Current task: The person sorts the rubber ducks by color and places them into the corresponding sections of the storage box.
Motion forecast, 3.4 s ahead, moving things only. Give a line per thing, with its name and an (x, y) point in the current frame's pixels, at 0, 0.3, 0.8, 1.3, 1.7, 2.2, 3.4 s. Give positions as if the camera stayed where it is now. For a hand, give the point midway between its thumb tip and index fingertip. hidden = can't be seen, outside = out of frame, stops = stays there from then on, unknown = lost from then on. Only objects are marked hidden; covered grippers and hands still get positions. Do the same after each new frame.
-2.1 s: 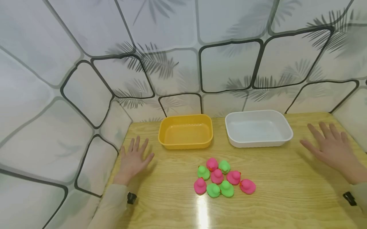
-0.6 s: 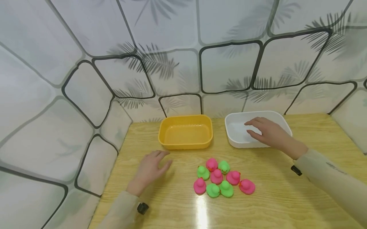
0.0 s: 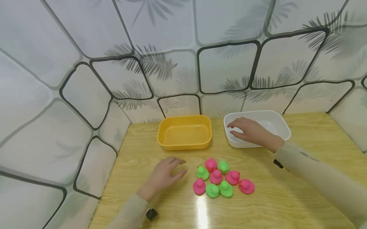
pink rubber duck: (199, 186) (199, 186) (199, 186) (200, 186) (200, 186) (198, 186) (185, 160)
left hand: (186, 167) (193, 174) (198, 183) (199, 186) (201, 186) (199, 183) (186, 158)
right hand: (229, 131) (222, 132) (214, 134) stops

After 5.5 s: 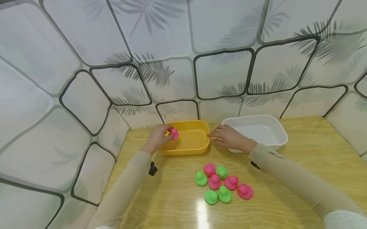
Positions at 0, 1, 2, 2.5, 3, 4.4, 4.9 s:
left hand: (175, 132) (175, 132) (178, 144) (187, 153) (198, 161) (211, 171) (210, 168)

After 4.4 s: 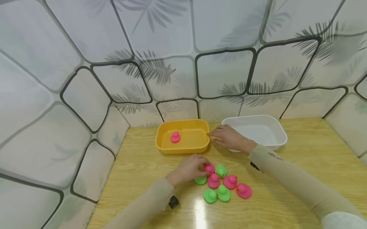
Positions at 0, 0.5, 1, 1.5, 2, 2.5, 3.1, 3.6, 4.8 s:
pink rubber duck: (209, 169) (209, 167) (208, 162) (202, 154) (196, 145) (188, 138) (185, 135) (184, 132) (178, 141)
left hand: (210, 170) (210, 167) (208, 162) (201, 154) (195, 145) (187, 138) (185, 135) (185, 131) (187, 140)

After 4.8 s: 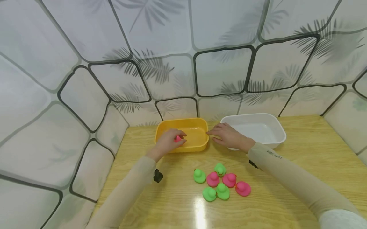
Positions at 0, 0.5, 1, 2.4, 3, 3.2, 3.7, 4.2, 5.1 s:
pink rubber duck: (213, 179) (213, 179) (213, 179) (213, 179) (213, 179) (213, 178) (208, 169) (198, 159) (189, 141)
left hand: (186, 139) (194, 151) (203, 162) (215, 177) (214, 176) (214, 175) (209, 167) (200, 155) (190, 139)

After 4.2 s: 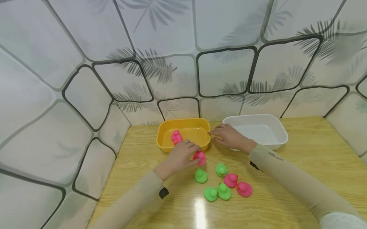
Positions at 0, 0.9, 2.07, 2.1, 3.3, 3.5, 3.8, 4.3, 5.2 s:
pink rubber duck: (200, 158) (191, 140) (184, 125) (184, 125) (187, 132) stops
left hand: (201, 155) (192, 139) (186, 123) (186, 123) (186, 127) (188, 132) (194, 139) (208, 155) (231, 173)

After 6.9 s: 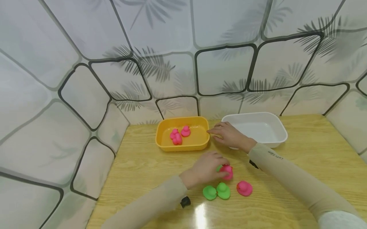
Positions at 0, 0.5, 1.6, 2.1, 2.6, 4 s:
pink rubber duck: (227, 172) (216, 167) (195, 143) (187, 136) (184, 133) (191, 140)
left hand: (229, 170) (218, 165) (196, 141) (189, 133) (186, 131) (195, 143)

